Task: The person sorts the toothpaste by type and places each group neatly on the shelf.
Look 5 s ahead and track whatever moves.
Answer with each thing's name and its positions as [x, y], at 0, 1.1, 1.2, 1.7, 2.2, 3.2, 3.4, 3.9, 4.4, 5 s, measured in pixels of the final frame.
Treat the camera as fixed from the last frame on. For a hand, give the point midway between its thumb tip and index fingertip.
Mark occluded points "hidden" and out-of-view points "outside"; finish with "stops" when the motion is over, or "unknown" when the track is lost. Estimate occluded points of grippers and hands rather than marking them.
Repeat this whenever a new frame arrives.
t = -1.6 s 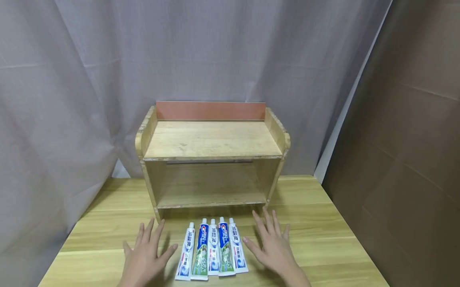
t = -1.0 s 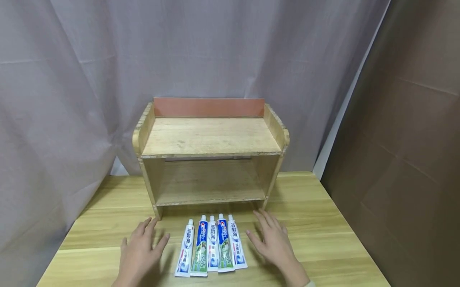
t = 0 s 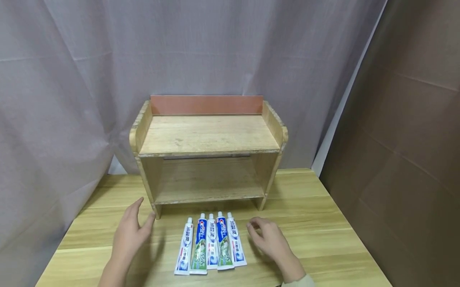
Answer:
left hand: [157, 204] [156, 183] stops
right hand: [255, 223] [244, 230] [244, 232] [243, 232] [241, 236] [240, 238] [241, 238] [241, 237] [242, 235] [243, 232]

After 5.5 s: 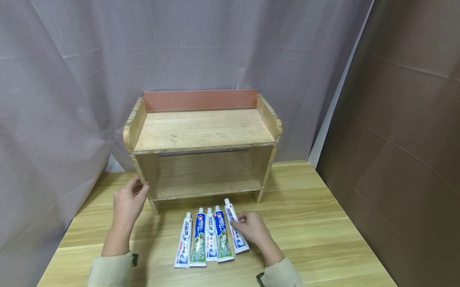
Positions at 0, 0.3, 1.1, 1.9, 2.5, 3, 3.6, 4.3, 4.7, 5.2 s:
white toothpaste tube with blue lettering: [235, 226] [235, 226] [235, 224] [235, 222] [237, 214] [236, 211] [237, 207] [236, 202] [236, 196] [236, 189]
right hand: [241, 222] [241, 221] [241, 219] [241, 217] [243, 210] [242, 206] [243, 203] [242, 198] [242, 193] [243, 185]

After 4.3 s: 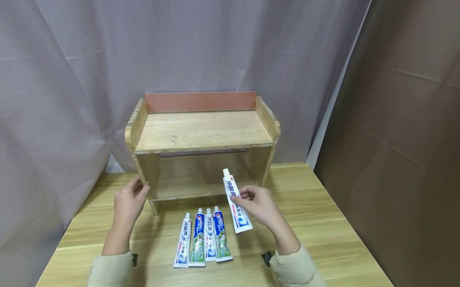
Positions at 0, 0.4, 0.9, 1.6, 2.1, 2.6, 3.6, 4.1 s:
white toothpaste tube with blue lettering: [235, 202] [235, 196] [236, 188] [237, 179] [236, 172] [238, 164] [239, 141] [237, 130]
right hand: [241, 198] [242, 192] [242, 184] [243, 175] [243, 170] [245, 161] [246, 138] [245, 128]

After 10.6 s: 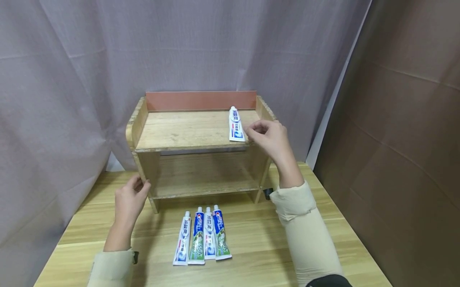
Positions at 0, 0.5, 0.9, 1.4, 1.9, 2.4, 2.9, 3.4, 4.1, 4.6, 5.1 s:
right hand: [255, 130] [257, 133] [256, 136] [256, 140] [254, 145] [252, 151] [250, 156] [246, 170] [240, 188] [236, 196] [234, 201]

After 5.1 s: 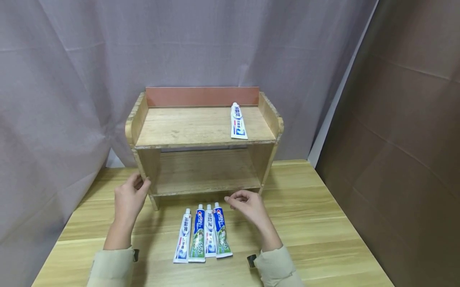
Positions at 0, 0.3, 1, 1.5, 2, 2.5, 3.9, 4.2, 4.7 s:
right hand: [236, 199] [236, 202] [235, 209] [233, 215] [230, 218] [230, 220] [228, 224] stops

